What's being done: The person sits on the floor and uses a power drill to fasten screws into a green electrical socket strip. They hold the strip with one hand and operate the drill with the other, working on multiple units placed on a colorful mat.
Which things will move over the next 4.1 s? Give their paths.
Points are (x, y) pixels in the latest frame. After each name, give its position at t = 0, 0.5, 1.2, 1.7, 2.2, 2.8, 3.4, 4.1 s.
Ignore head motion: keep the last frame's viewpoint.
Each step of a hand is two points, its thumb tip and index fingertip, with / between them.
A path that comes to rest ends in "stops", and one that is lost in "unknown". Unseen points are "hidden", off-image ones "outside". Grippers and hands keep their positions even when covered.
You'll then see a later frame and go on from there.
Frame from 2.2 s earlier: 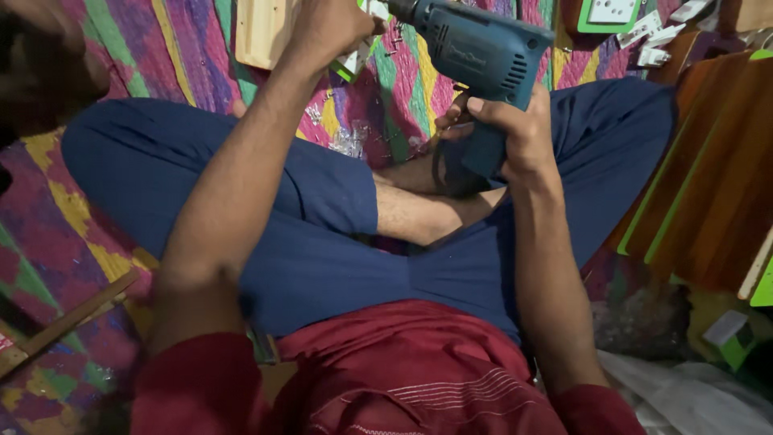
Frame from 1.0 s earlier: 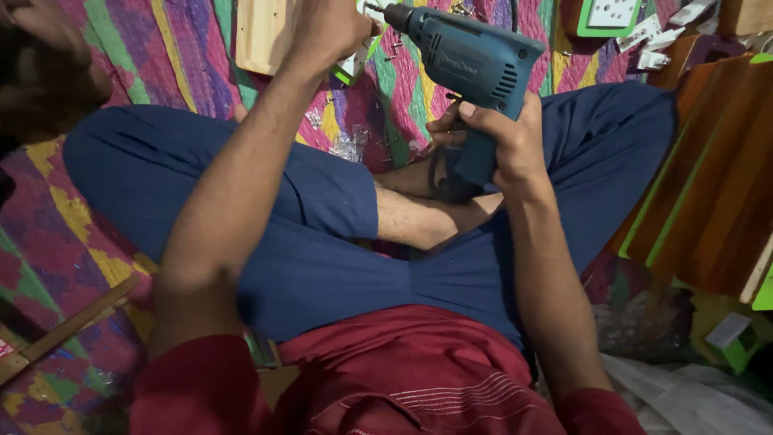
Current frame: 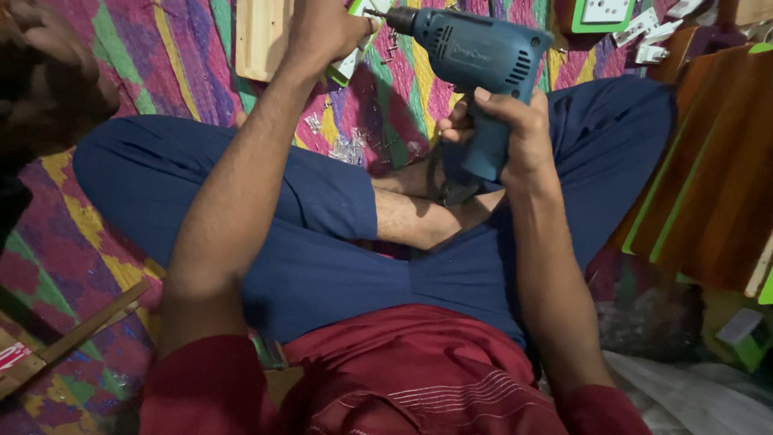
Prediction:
teal power drill: (483, 66) (479, 69) (467, 70) (487, 69) (477, 70) (465, 77) (467, 73) (479, 80)
left hand: (376, 22)/outside (373, 22)/(359, 9) (375, 17)/(356, 1) (369, 27)/(360, 7) (371, 28)/(359, 32) (375, 34)/(366, 39) (370, 34)/(360, 45) (373, 29)/(364, 39)
right hand: (482, 92)/(468, 87) (471, 96)/(459, 92) (456, 96)/(449, 98) (482, 95)/(469, 91) (474, 96)/(463, 92) (452, 96)/(447, 102) (457, 93)/(451, 94) (475, 110)/(460, 101)

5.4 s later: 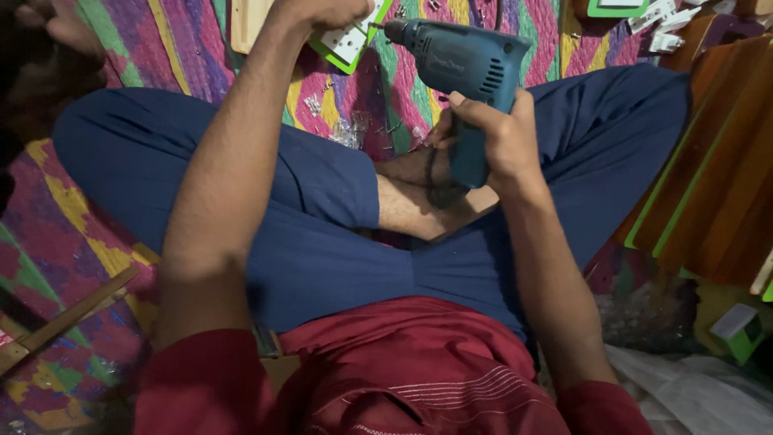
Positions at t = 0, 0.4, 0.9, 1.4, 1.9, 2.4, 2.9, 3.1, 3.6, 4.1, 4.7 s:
teal power drill: (469, 70) (465, 74) (480, 74) (474, 68) (475, 71) (479, 68) (475, 63) (486, 56) (484, 54) (481, 53) (488, 52)
lime green socket strip panel: (368, 14) (368, 13) (370, 5) (372, 17) (373, 10) outside outside (372, 10) (368, 16) (364, 18) outside
left hand: (371, 8)/(364, 22) (371, 9)/(369, 24) (360, 25)/(344, 20) (359, 24)/(346, 28) (360, 26)/(345, 25) (359, 25)/(346, 7) (338, 22)/(344, 8) outside (345, 17)/(341, 4) (353, 31)/(344, 14) (353, 30)/(349, 7)
right hand: (456, 97)/(448, 98) (452, 96)/(445, 106) (467, 114)/(455, 106) (464, 111)/(449, 103) (465, 111)/(449, 101) (472, 103)/(456, 94) (467, 94)/(455, 90) (472, 87)/(459, 87) (474, 82)/(460, 79) (471, 83)/(457, 78) (476, 98)/(466, 82)

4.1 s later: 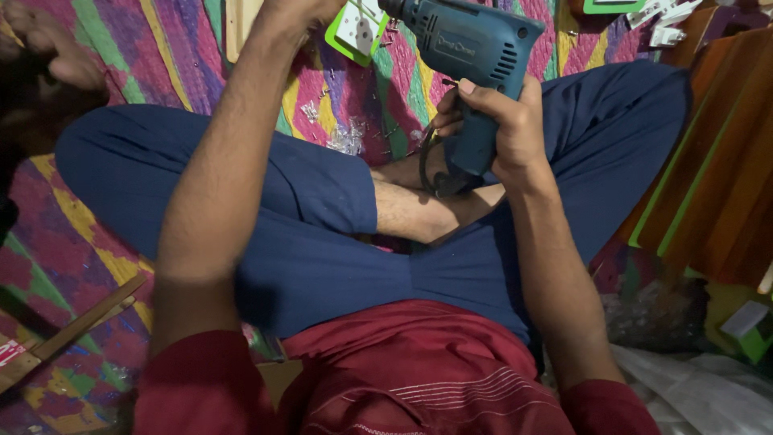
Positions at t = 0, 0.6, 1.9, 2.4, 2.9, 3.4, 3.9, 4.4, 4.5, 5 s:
lime green socket strip panel: (361, 22) outside outside outside outside outside (362, 2) (364, 13) (366, 16) (370, 11)
left hand: (350, 35)/(341, 19) (350, 35)/(345, 12) (363, 19)/outside (364, 19)/(346, 0) (363, 18)/(345, 1) (359, 16)/outside (346, 16)/(336, 17) (355, 15)/(341, 13) (359, 17)/(344, 16) (366, 14)/(356, 18)
right hand: (467, 85)/(453, 80) (473, 99)/(462, 83) (461, 104)/(449, 95) (456, 106)/(449, 92) (458, 105)/(450, 91) (465, 91)/(453, 86) (451, 92)/(450, 88) (461, 96)/(452, 81) (464, 102)/(453, 84) (477, 103)/(465, 84)

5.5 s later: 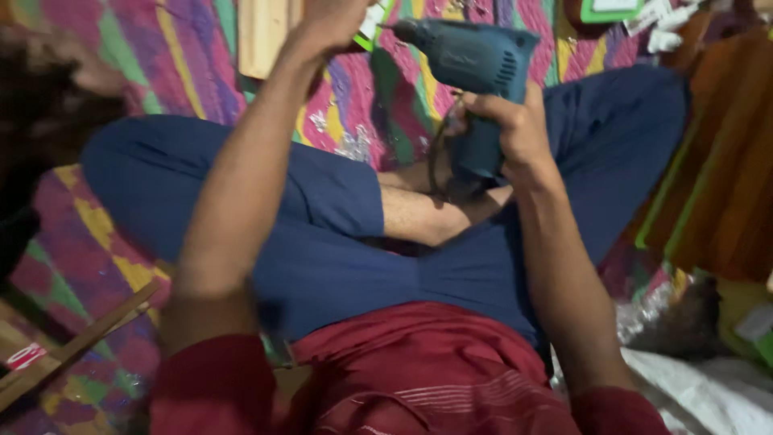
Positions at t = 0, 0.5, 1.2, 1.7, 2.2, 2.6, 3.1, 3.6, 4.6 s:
teal power drill: (476, 65) (466, 64) (462, 47) (448, 37) (419, 43) stops
lime green socket strip panel: (376, 14) outside outside outside outside outside (563, 10) (571, 4) outside
left hand: (386, 1)/(380, 5) outside outside outside outside (494, 15)/(476, 27) (517, 46)/(507, 49) (527, 47)/(501, 62) (498, 14)/(474, 14)
right hand: (474, 101)/(468, 93) (496, 83)/(491, 73) (516, 44)/(486, 39) (486, 35)/(467, 35) outside outside outside outside (492, 33)/outside

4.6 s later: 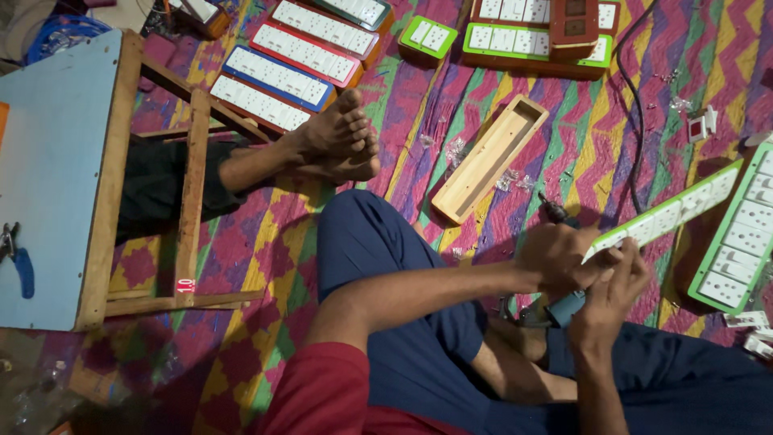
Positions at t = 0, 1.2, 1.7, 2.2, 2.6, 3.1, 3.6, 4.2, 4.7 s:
lime green socket strip panel: (657, 220) (625, 196) (651, 272) (666, 321) (667, 336) (650, 298) (608, 285) (564, 268) (568, 265)
left hand: (618, 261)/(594, 251) (592, 207)/(580, 242) (634, 305)/(607, 305) (640, 360)/(601, 354) (649, 336)/(613, 349) (637, 266)/(572, 282) (604, 229)/(538, 253) (564, 213)/(512, 236) (564, 209)/(509, 235)
right hand: (607, 270)/(630, 240) (555, 274)/(598, 230) (633, 291)/(689, 257) (749, 287)/(720, 254) (764, 306)/(740, 286) (727, 314)/(740, 293) (676, 307)/(689, 326) (620, 303)/(643, 279) (628, 293)/(655, 272)

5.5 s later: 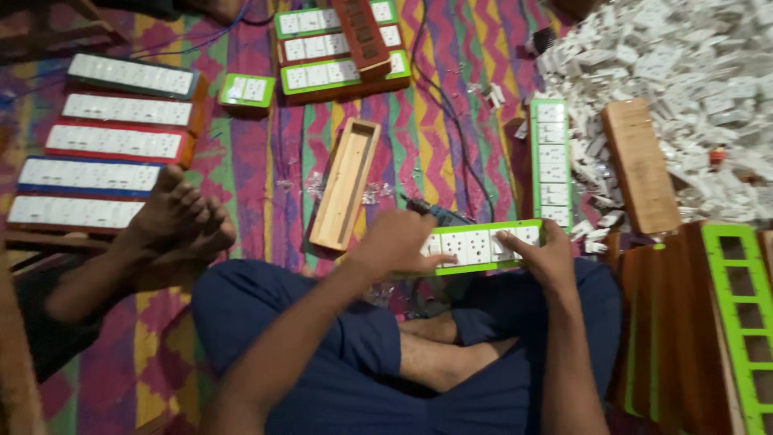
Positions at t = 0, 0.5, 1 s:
lime green socket strip panel: (466, 248) (479, 235) (480, 245)
left hand: (452, 265)/(422, 236) (443, 273)/(432, 233) (467, 296)/(439, 264)
right hand: (502, 234)/(516, 227) (571, 216)/(555, 219) (549, 218)/(544, 216)

